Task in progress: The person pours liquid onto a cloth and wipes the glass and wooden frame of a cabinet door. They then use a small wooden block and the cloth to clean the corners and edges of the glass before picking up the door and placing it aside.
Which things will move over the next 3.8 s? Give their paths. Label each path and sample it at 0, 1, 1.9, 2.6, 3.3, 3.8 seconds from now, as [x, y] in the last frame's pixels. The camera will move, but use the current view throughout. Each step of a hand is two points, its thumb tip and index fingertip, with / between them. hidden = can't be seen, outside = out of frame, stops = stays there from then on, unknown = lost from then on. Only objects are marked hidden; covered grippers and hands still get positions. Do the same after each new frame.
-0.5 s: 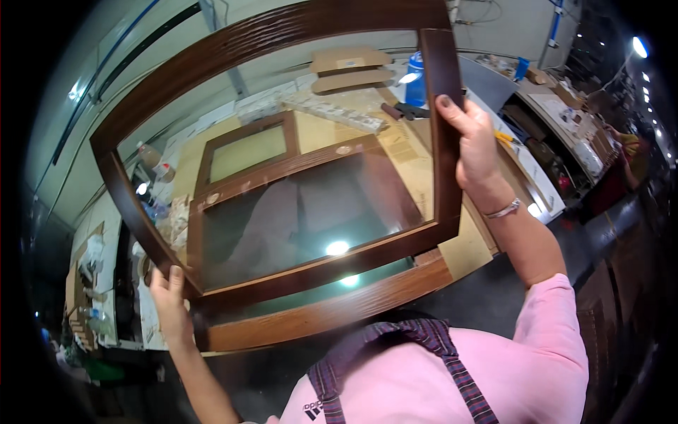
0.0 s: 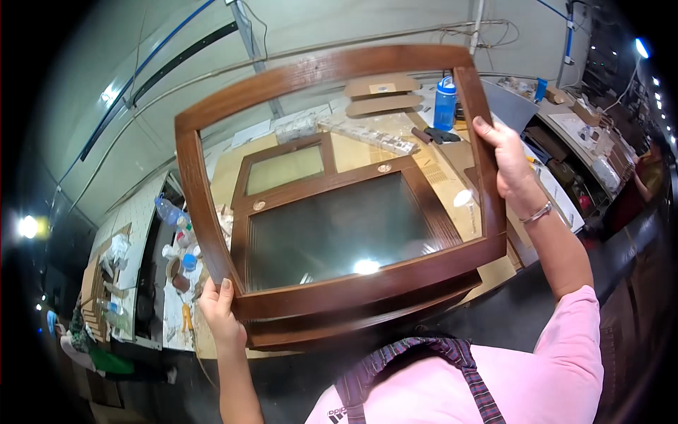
wooden cabinet door with glass pane: [339, 175] [534, 180] [524, 205] [519, 210] [521, 216] [512, 198]
left hand: [228, 279]/[228, 267] [436, 140]/[428, 134] [463, 177]/[459, 169] [451, 156]/[453, 149] [326, 189]/[316, 175] [174, 328]/[174, 324]
right hand: [477, 114]/[470, 122] [569, 222]/[562, 221] [548, 248]/[546, 259] [559, 233]/[565, 226] [562, 226]/[568, 219] [470, 209]/[462, 195]

